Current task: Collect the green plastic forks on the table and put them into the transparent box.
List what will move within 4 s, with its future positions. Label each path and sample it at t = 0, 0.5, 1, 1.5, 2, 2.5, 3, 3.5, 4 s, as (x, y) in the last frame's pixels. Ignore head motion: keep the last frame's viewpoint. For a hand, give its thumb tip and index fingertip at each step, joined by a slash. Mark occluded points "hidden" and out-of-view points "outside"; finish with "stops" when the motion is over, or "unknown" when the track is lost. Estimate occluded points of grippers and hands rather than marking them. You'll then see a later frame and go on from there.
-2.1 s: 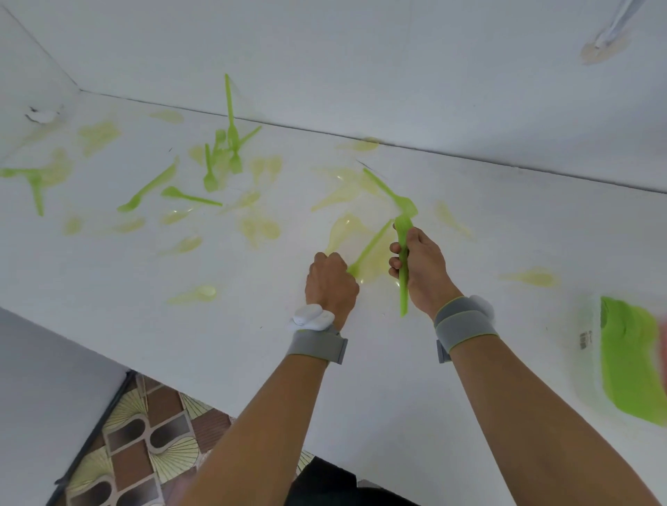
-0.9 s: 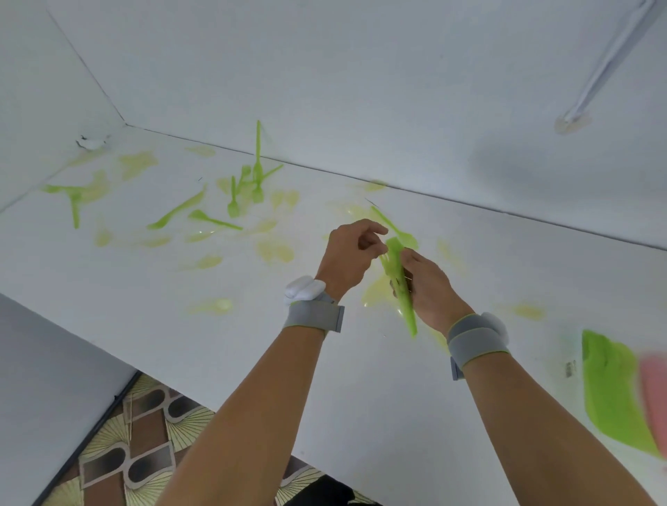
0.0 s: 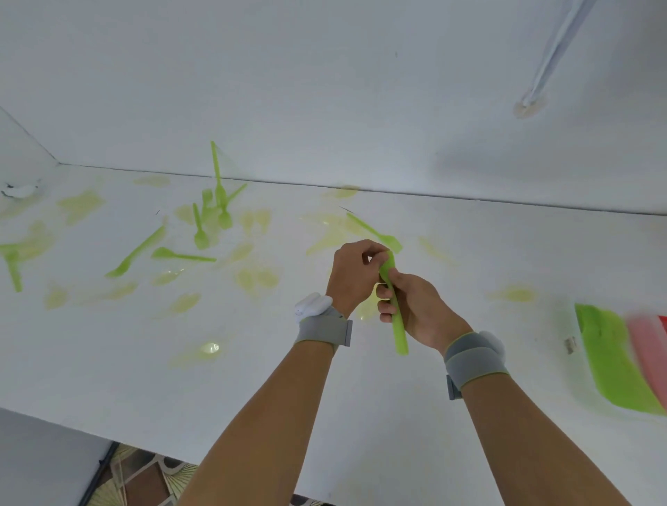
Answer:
bunch of green plastic forks: (396, 305) (420, 270) (422, 267) (416, 268) (409, 272) (372, 278) (277, 275) (218, 267) (221, 259)
green plastic fork: (375, 232) (375, 232) (394, 209) (410, 270) hidden hidden hidden hidden hidden
left hand: (379, 255)/(386, 254) (374, 241)/(386, 227) (398, 211)/(398, 214) (412, 237)/(421, 242) (406, 242)/(400, 240) (363, 251)/(358, 254) (195, 246)/(200, 249) (169, 241)/(159, 257) (166, 233)/(169, 236)
right hand: (388, 270)/(377, 282) (421, 246)/(413, 236) (433, 237)/(419, 239) (427, 234)/(409, 234) (416, 242)/(401, 235) (370, 249)/(359, 244) (272, 244)/(264, 245) (216, 237)/(208, 239) (220, 230)/(207, 229)

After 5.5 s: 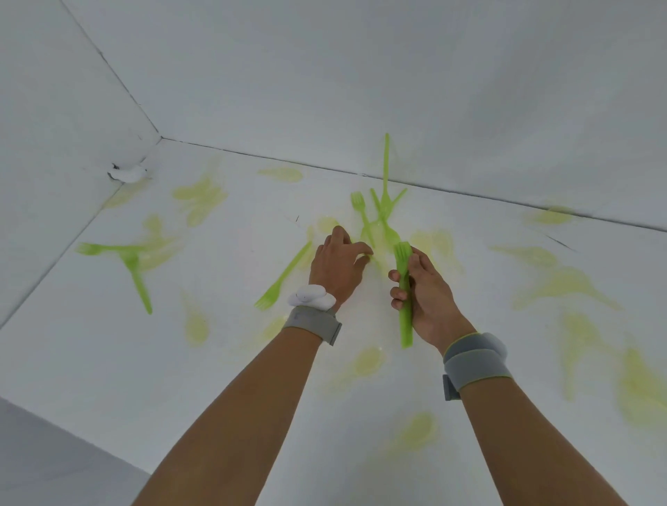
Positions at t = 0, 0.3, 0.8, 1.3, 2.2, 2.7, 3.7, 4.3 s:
bunch of green plastic forks: (404, 294) (418, 293) (424, 308) (427, 310) (424, 278) (422, 274) (429, 286) (434, 263)
green plastic fork: (363, 258) (379, 232) (416, 300) (433, 314) hidden hidden hidden hidden
green plastic fork: (365, 219) (365, 219) (365, 219) (365, 219) (365, 219) (364, 204) (426, 287) hidden
left hand: (365, 256)/(369, 253) (387, 237)/(388, 241) (422, 273)/(430, 268) (423, 280)/(425, 282) (374, 206)/(362, 207) (363, 200)/(357, 198) (421, 267)/(425, 256) (390, 195)/(377, 193)
right hand: (411, 255)/(397, 248) (429, 254)/(413, 245) (433, 270)/(417, 258) (435, 272)/(418, 260) (432, 238)/(422, 237) (431, 236)/(421, 235) (434, 248)/(425, 238) (435, 226)/(431, 223)

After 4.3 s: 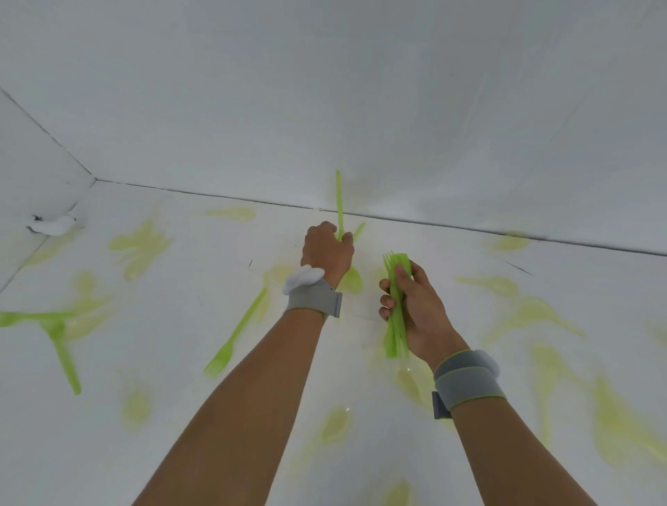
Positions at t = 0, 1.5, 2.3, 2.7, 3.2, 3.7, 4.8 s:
bunch of green plastic forks: (397, 305) (403, 329) (473, 365) (505, 374) outside outside outside
green plastic fork: (340, 212) (388, 347) hidden hidden hidden hidden hidden
left hand: (346, 232)/(334, 229) (393, 314)/(389, 311) (502, 353)/(501, 357) (526, 354)/(531, 353) outside outside outside
right hand: (394, 266)/(390, 261) (404, 299)/(401, 283) (495, 339)/(487, 320) (550, 359)/(541, 334) outside outside outside

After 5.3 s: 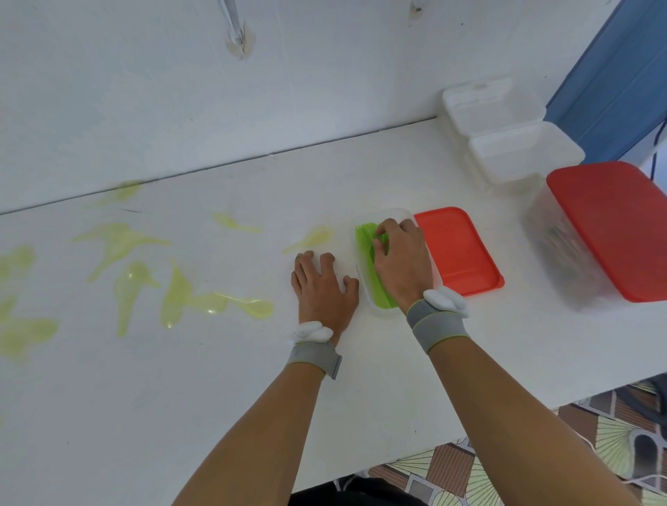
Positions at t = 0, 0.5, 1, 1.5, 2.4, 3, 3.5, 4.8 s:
bunch of green plastic forks: (381, 263) (379, 259) (393, 254) (393, 254) hidden hidden hidden hidden
left hand: (345, 280)/(331, 264) (345, 278)/(331, 262) (289, 275)/(285, 256) (72, 314)/(71, 302) outside outside outside outside
right hand: (379, 240)/(381, 233) (372, 238)/(379, 231) (312, 257)/(309, 245) (142, 299)/(133, 293) outside outside outside outside

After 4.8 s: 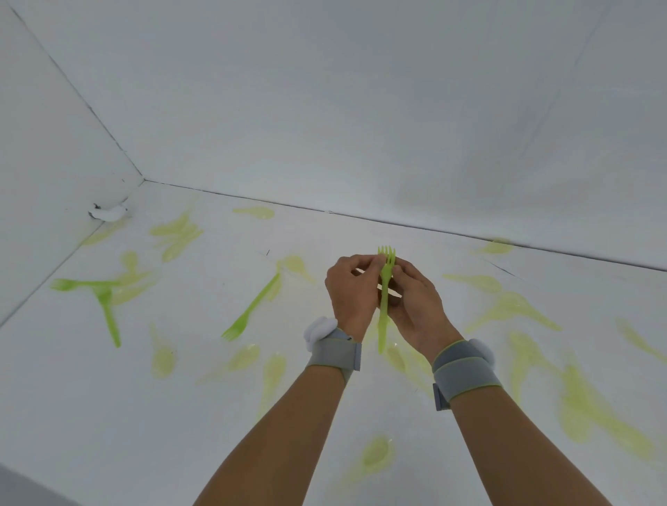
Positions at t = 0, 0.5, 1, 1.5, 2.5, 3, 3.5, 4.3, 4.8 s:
green plastic fork: (385, 297) (367, 306) (303, 320) (307, 286) (260, 320) (205, 309) (143, 300) (124, 294) (130, 292)
green plastic fork: (252, 306) (252, 306) (252, 302) (259, 307) (263, 318) hidden hidden hidden hidden
green plastic fork: (109, 316) (109, 316) (109, 316) (109, 316) (109, 316) (109, 316) (123, 317) (132, 297) hidden
left hand: (381, 255)/(382, 260) (307, 274)/(304, 278) (229, 320)/(226, 310) (221, 288)/(225, 281) (229, 277)/(232, 278) (119, 291)/(124, 289) (85, 289)/(91, 294) (100, 260)/(104, 262) (71, 273)/(65, 272)
right hand: (393, 267)/(376, 259) (360, 278)/(350, 271) (295, 294)/(285, 288) (293, 262)/(281, 256) (248, 293)/(233, 293) (195, 290)/(178, 286) (131, 282)/(126, 277) (119, 268)/(103, 269) (122, 270)/(114, 268)

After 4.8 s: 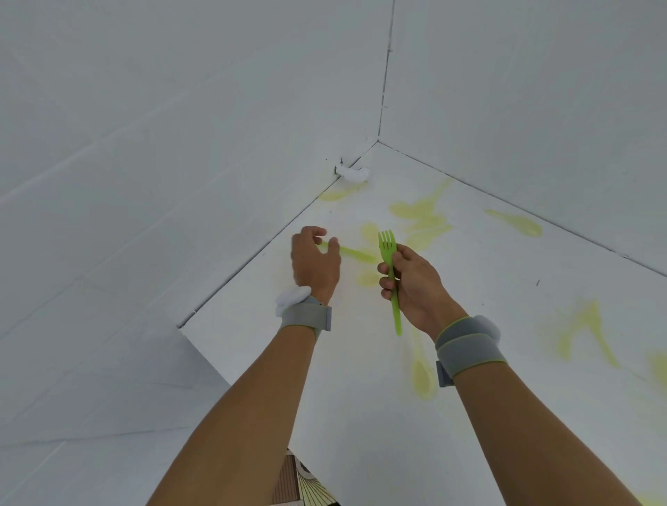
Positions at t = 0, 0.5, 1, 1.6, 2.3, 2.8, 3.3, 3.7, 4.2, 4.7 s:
green plastic fork: (393, 282) (386, 275) (422, 282) (505, 324) outside outside hidden hidden outside outside
green plastic fork: (342, 250) (337, 247) (409, 277) hidden hidden hidden hidden hidden hidden hidden
left hand: (333, 237)/(325, 233) (300, 235)/(301, 234) (388, 224)/(398, 224) (497, 261)/(501, 256) outside outside outside outside outside outside
right hand: (397, 257)/(382, 248) (382, 250)/(374, 245) (421, 250)/(404, 250) (513, 293)/(499, 278) outside unknown

